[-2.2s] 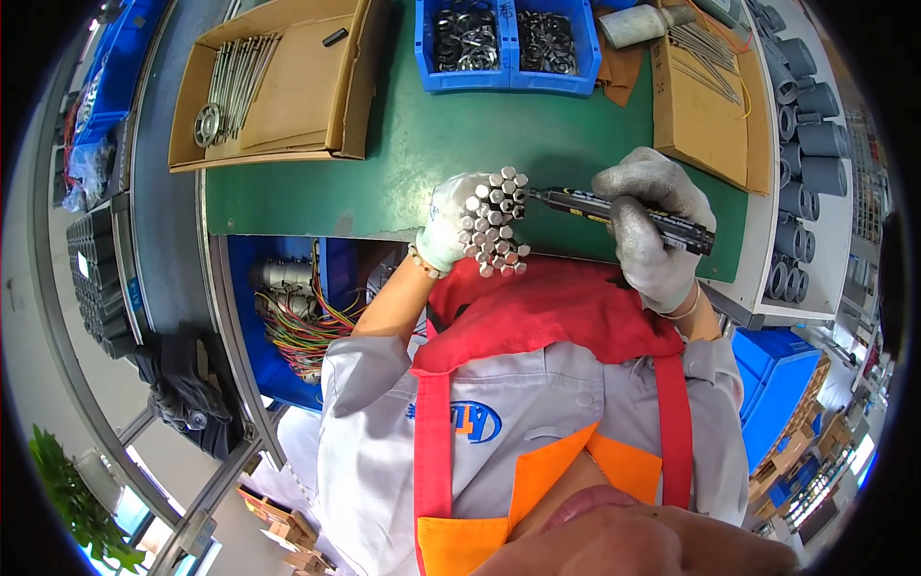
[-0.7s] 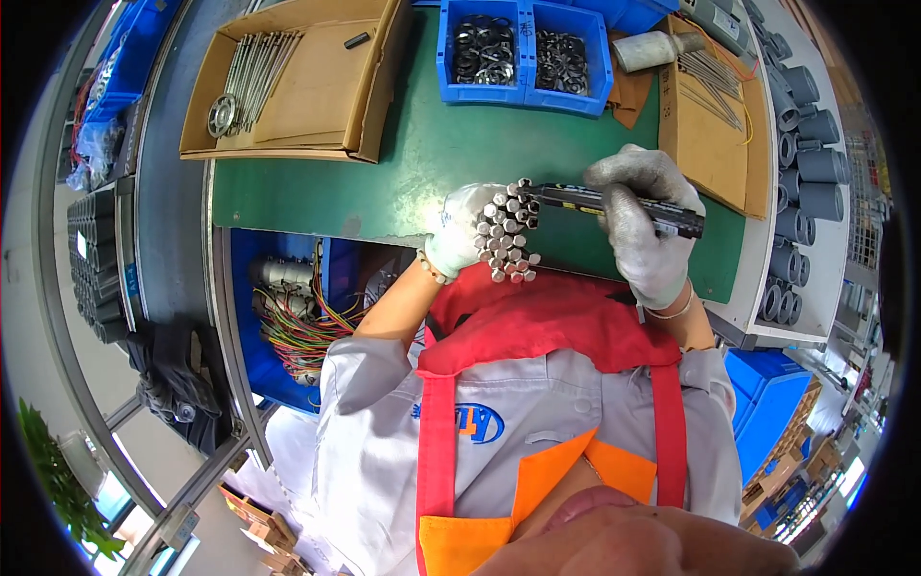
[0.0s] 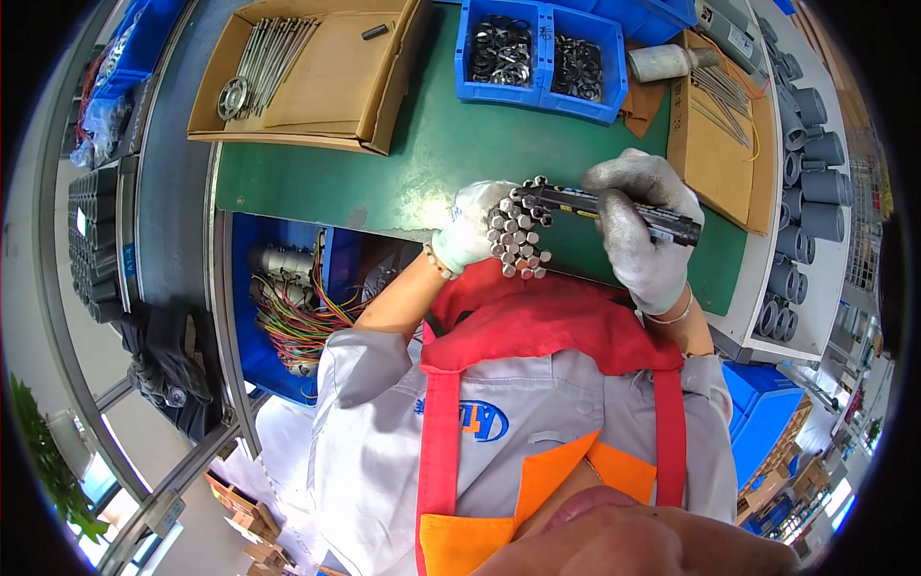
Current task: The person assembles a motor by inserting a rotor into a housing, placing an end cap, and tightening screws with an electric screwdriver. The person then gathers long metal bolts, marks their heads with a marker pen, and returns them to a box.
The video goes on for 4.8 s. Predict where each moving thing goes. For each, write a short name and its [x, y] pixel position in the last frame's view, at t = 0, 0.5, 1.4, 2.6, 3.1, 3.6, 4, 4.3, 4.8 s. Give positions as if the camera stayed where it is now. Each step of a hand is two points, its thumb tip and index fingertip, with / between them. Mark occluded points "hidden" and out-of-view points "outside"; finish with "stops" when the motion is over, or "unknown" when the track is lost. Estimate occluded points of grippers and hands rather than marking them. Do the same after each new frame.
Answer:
black marker pen: [612, 210] [626, 227] [605, 228] [601, 246] [602, 258] [608, 261] [625, 263] [634, 263] [612, 275]
right hand: [601, 200]/[598, 188] [613, 214]/[611, 203] [597, 220]/[597, 205] [585, 233]/[588, 219] [584, 248]/[581, 232] [591, 250]/[589, 240] [618, 248]/[607, 233] [627, 249]/[619, 232] [605, 263]/[597, 248]

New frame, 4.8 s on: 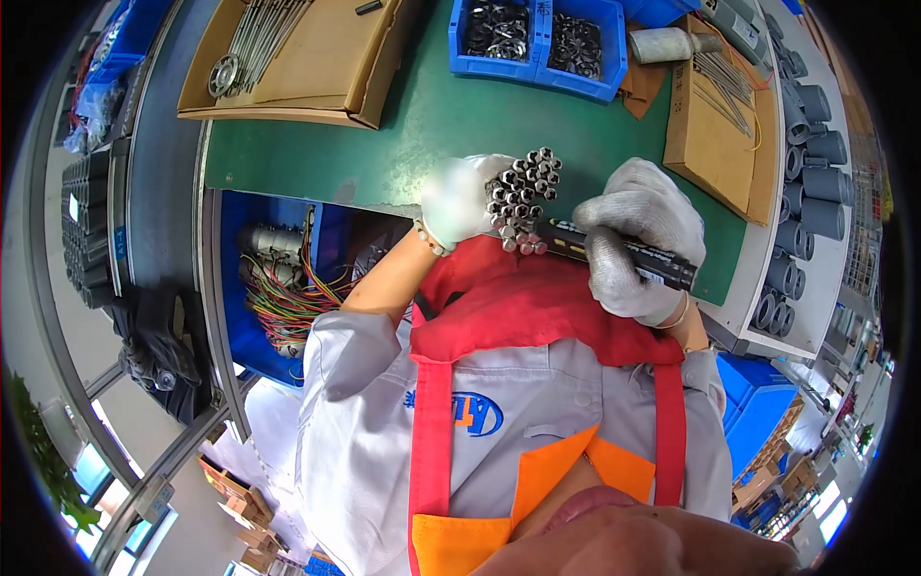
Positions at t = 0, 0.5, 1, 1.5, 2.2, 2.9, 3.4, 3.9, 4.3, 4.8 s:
bundle of long metal bolts: [522, 200] [524, 200] [521, 199] [522, 200] [523, 199] [527, 197] [530, 198] [529, 200] [522, 194] [472, 139]
black marker pen: [609, 251] [627, 253] [636, 257] [630, 262] [631, 286] [619, 275] [602, 286] [609, 268] [596, 258] [729, 274]
left hand: [525, 209]/[522, 173] [517, 204]/[528, 178] [515, 201]/[521, 166] [516, 203]/[521, 171] [517, 202]/[521, 169] [518, 207]/[523, 170] [519, 207]/[524, 170] [522, 213]/[524, 173] [516, 201]/[523, 177] [533, 165]/[523, 153]
right hand: [602, 238]/[593, 220] [612, 244]/[609, 225] [622, 247]/[624, 235] [620, 254]/[615, 231] [622, 280]/[613, 253] [611, 268]/[603, 240] [590, 278]/[587, 254] [600, 256]/[596, 234] [586, 243]/[579, 227] [718, 266]/[735, 250]

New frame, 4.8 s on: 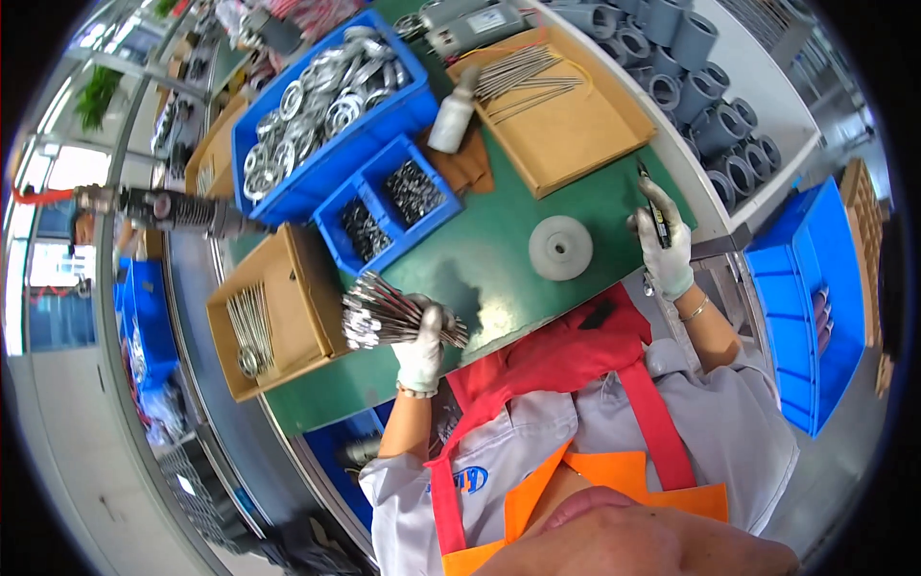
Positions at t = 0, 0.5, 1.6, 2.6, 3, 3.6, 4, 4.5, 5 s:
bundle of long metal bolts: [399, 315] [574, 104] [547, 95] [528, 113] stops
black marker pen: [655, 209] [658, 211] [662, 212] [659, 213] [677, 203] [435, 287] [413, 321] [440, 309] [251, 315]
black marker cap: [288, 274] [288, 274] [288, 274] [288, 274] [261, 269] [339, 312] [386, 336] [397, 348] hidden
left hand: [438, 303]/[428, 301] [559, 82]/[572, 83] [548, 75]/[560, 63] [587, 104]/[599, 121] [270, 259]/[274, 255] [330, 328]/[324, 307] [374, 364]/[380, 340] [397, 365]/[386, 342] [277, 338]/[256, 332]
right hand: [639, 215]/[639, 187] [644, 220]/[650, 199] [649, 221]/[649, 203] [650, 217]/[652, 198] [670, 195]/[679, 170] [439, 303]/[414, 274] [401, 337]/[382, 332] [408, 335]/[389, 325] [379, 77]/[371, 61]

